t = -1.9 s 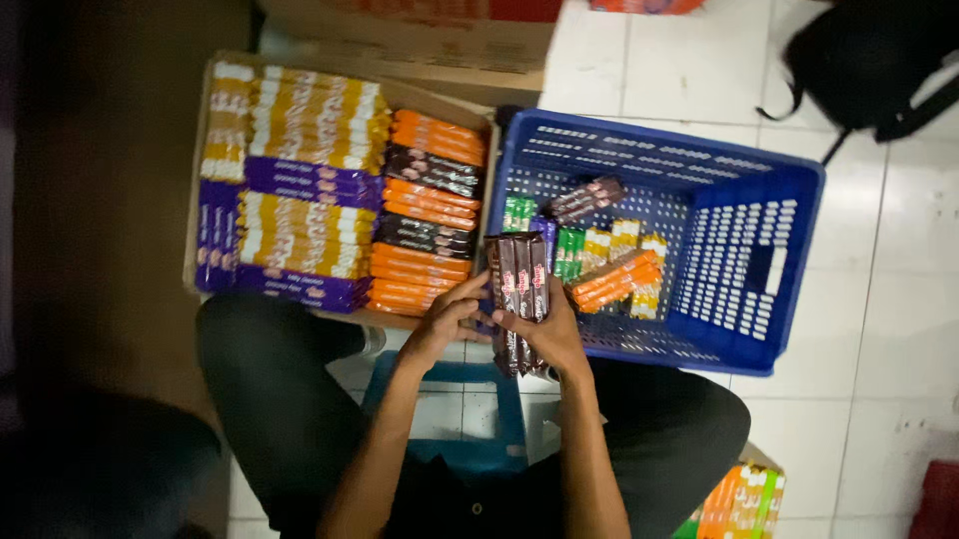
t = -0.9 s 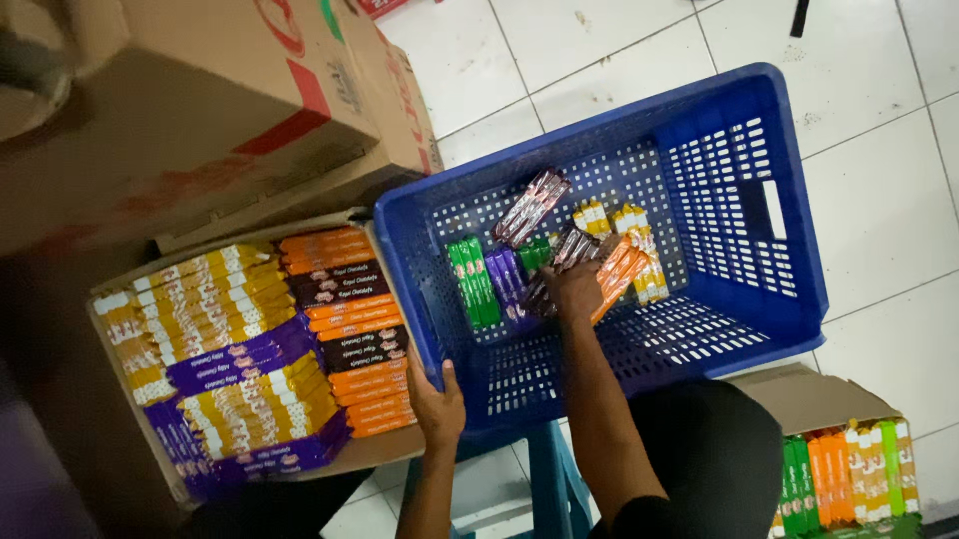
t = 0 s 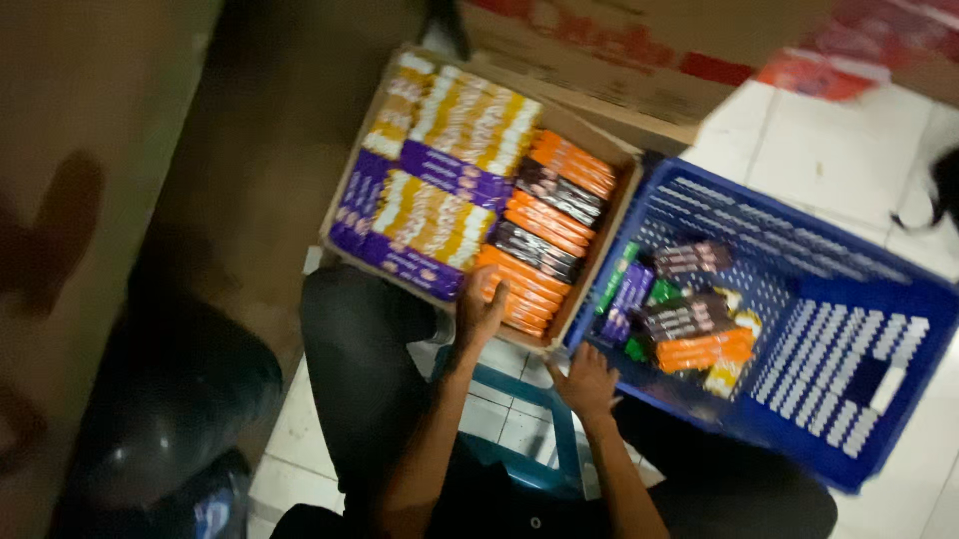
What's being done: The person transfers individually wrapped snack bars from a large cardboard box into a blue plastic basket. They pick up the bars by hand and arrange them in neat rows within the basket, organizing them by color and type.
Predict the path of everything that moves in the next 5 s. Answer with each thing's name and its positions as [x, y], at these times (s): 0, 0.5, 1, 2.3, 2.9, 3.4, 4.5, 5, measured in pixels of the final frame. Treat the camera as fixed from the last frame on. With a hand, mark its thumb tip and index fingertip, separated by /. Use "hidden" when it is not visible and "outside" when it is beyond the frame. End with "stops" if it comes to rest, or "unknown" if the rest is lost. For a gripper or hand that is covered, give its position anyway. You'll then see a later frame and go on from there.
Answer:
bundle of long purple wafer packs: [412, 266] [431, 271] [459, 288] [544, 311] [753, 374] [724, 385] [743, 378] [743, 378]
left hand: [508, 288]/[497, 272] [410, 263]/[377, 240] [424, 258]/[404, 264] [513, 284]/[512, 265] [614, 300]/[602, 275] [604, 301]/[592, 282] [443, 253]/[442, 268] [446, 229]/[429, 253]
right hand: [546, 372]/[581, 354] [550, 369]/[582, 365] [549, 367]/[579, 368] [533, 355]/[566, 324] [776, 370]/[790, 392] [746, 365]/[749, 380] [551, 366]/[581, 359] [548, 360]/[573, 359]

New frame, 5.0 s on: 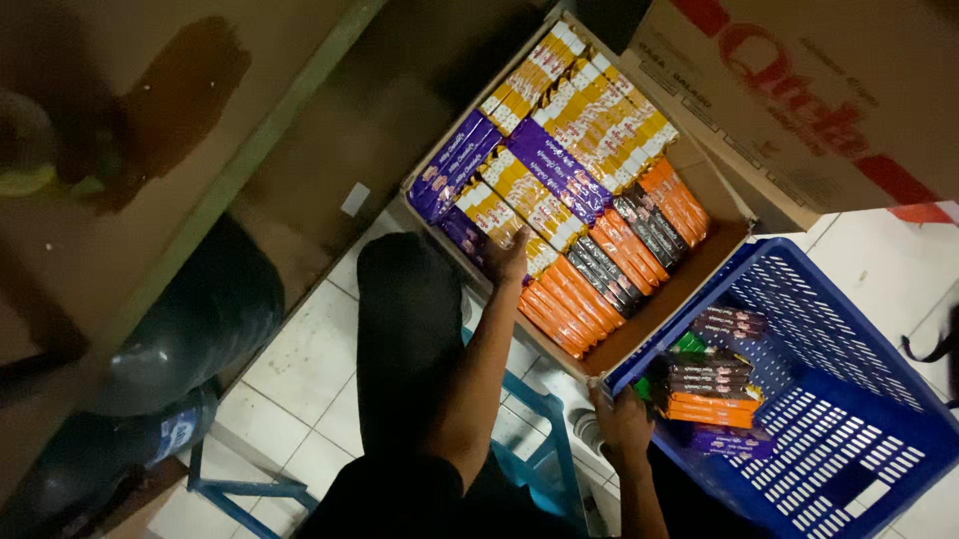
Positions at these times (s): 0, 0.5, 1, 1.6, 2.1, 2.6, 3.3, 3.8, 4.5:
bundle of yellow and white wafer packs: [501, 225] [593, 302] [782, 445] [730, 448] [745, 449] stops
bundle of yellow and white wafer packs: [532, 198] [532, 198] [532, 198] [532, 198] [532, 198] [532, 198] [522, 201] [628, 281] [784, 448]
left hand: [527, 227]/[492, 241] [616, 340]/[593, 315] [684, 395]/[680, 332] [634, 384]/[641, 334] [638, 384]/[635, 339] [557, 259]/[534, 257] [553, 196]/[517, 213] [653, 330]/[627, 308] [656, 446]/[661, 363]
right hand: [594, 390]/[612, 392] [653, 371]/[686, 349] [807, 431]/[800, 434] [760, 441]/[747, 457] [708, 400]/[727, 399] [614, 371]/[628, 385] [612, 368]/[627, 388] [658, 346]/[711, 318] [809, 442]/[812, 467]

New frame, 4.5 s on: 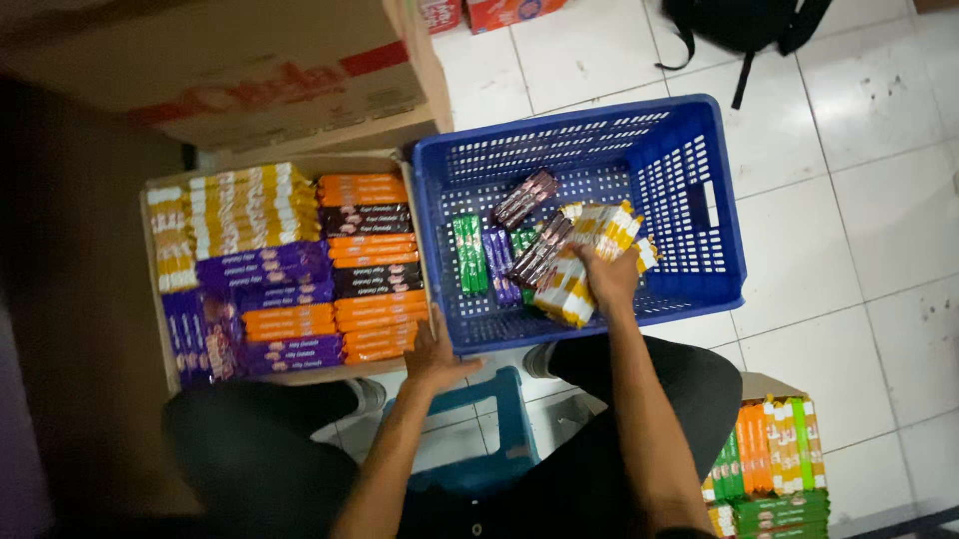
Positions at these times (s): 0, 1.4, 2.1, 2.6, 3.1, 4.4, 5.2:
bundle of long purple wafer packs: [262, 268] [262, 268] [263, 272] [285, 275] [529, 298] [671, 220] [662, 202]
left hand: [484, 369]/[434, 313] [323, 318]/[328, 315] [256, 252]/[273, 280] [308, 280]/[307, 286] [466, 346]/[454, 306] [501, 355]/[427, 295] [504, 355]/[427, 296]
right hand: [576, 248]/[613, 254] [429, 348]/[461, 340] [452, 350]/[477, 341] [428, 280]/[441, 267] [521, 302]/[545, 279] [654, 221]/[687, 210] [644, 212]/[675, 193]

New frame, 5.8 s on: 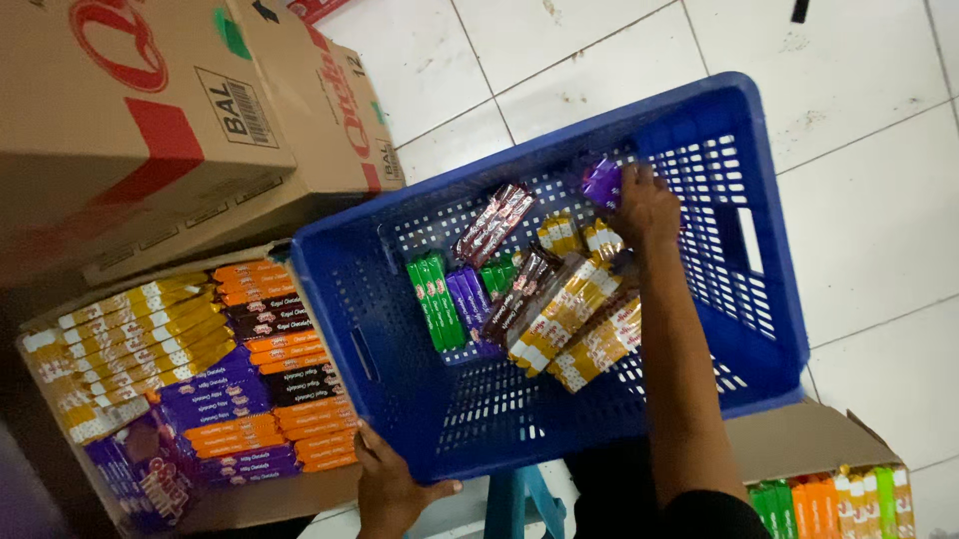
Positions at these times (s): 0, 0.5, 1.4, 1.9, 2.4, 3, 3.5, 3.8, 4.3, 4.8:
bundle of long purple wafer packs: [614, 195] [636, 194] [640, 205] stops
bundle of green snack bars: [436, 302] [436, 302] [436, 302] [430, 286] [426, 270] [421, 265] [413, 265] stops
bundle of short purple snack bars: [470, 302] [470, 302] [470, 302] [470, 302] [470, 302] [470, 302] [484, 304] [486, 305] [474, 307] [444, 260]
bundle of dark brown wafer packs: [494, 223] [494, 223] [494, 223] [494, 223] [494, 223] [494, 223] [499, 213] [523, 204] [513, 210] [513, 210]
left hand: [463, 492]/[359, 429] [468, 504]/[362, 443] [463, 484]/[361, 428] [454, 340]/[417, 313] [453, 298]/[400, 302] [434, 309]/[437, 299] [493, 316]/[473, 305] [489, 318]/[497, 329] [461, 295]/[460, 308] [406, 305]/[422, 313]
right hand: [597, 215]/[628, 174] [614, 211]/[654, 195] [467, 354]/[479, 346] [489, 269]/[497, 261] [450, 301]/[452, 272] [429, 302]/[429, 261] [450, 274]/[465, 240] [490, 243]/[492, 226] [448, 294]/[467, 262] [442, 263]/[459, 239]

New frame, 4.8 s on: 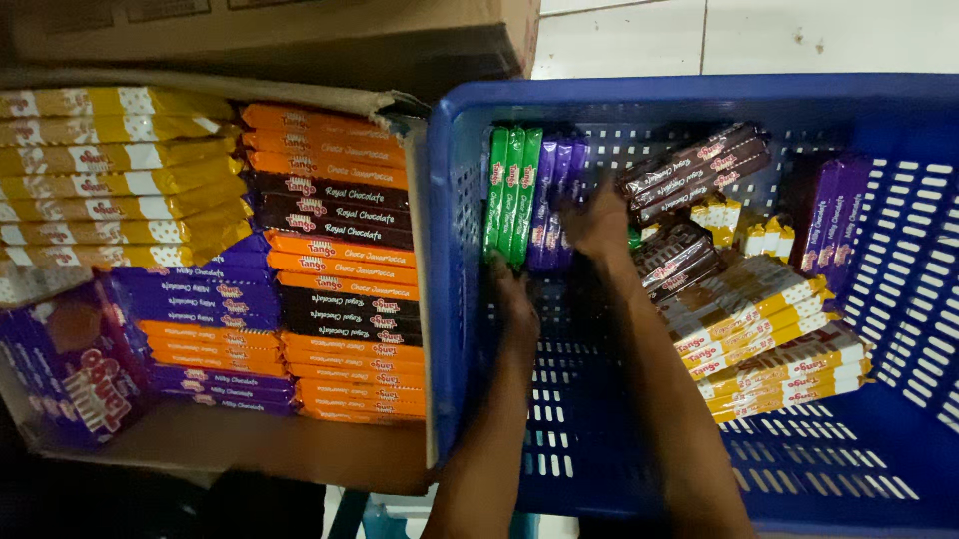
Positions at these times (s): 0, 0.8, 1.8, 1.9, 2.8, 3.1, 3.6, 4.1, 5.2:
bundle of dark brown wafer packs: [695, 174] [695, 174] [695, 174] [695, 174] [695, 164] [667, 173] [657, 172] [654, 173] [704, 164]
left hand: [494, 246]/[491, 255] [522, 270]/[523, 251] [590, 273]/[596, 275] [591, 280]/[595, 282] [594, 284]/[604, 268] [597, 275]/[605, 256] [567, 252]/[565, 266] [606, 297]/[612, 284] [618, 277]/[620, 299]
right hand: [560, 206]/[591, 182] [559, 225]/[572, 189] [619, 234]/[624, 242] [616, 236]/[618, 240] [662, 170]/[762, 155] [629, 192]/[730, 151] [619, 196]/[712, 152] [621, 193]/[698, 162] [688, 227]/[730, 205]

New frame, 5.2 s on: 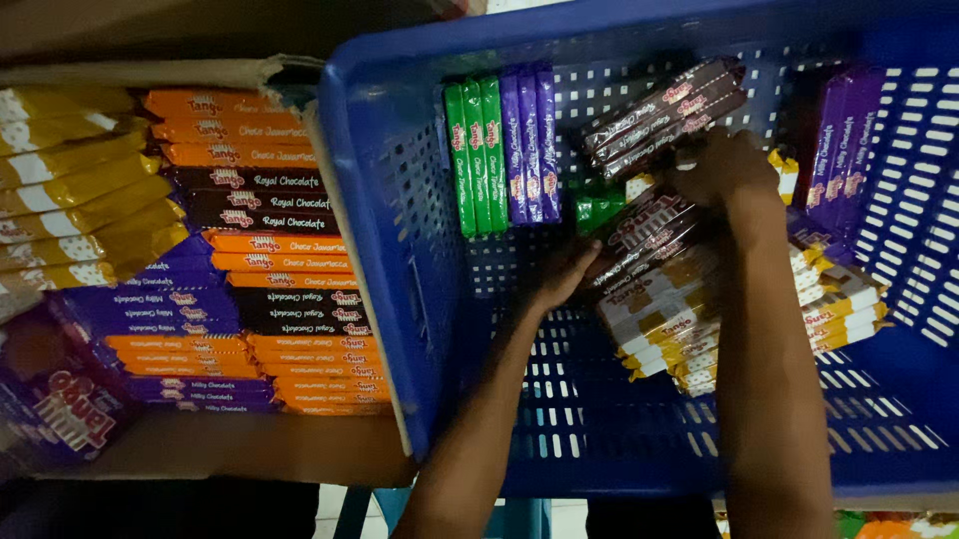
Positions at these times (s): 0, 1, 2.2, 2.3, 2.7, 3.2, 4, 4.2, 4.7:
bundle of long purple wafer packs: [841, 145] [841, 145] [854, 153] [861, 149] [875, 130] [883, 145] [889, 131] [906, 136] [896, 143]
bundle of green snack bars: [477, 156] [488, 172] [491, 172] [494, 168] [508, 186] stops
bundle of short purple snack bars: [529, 145] [533, 156] [542, 162] [545, 159] [556, 162] stops
bundle of dark brown wafer packs: [664, 118] [664, 118] [664, 118] [664, 118] [664, 118] [664, 118] [700, 94] [749, 80] [755, 82]
left hand: [598, 245]/[602, 268] [513, 222]/[528, 248] [526, 230]/[482, 214] [532, 228]/[469, 216] [655, 211]/[630, 170] [659, 238]/[602, 224] [659, 116]/[644, 106] [710, 116]/[680, 91] [698, 113]/[658, 142]
right hand: [670, 182]/[717, 151] [541, 191]/[563, 170] [798, 119]/[811, 88] [827, 138]/[891, 111] [798, 189]/[864, 155] [755, 230]/[759, 241] [804, 196]/[866, 179] [810, 218]/[849, 196] [807, 200]/[873, 203]

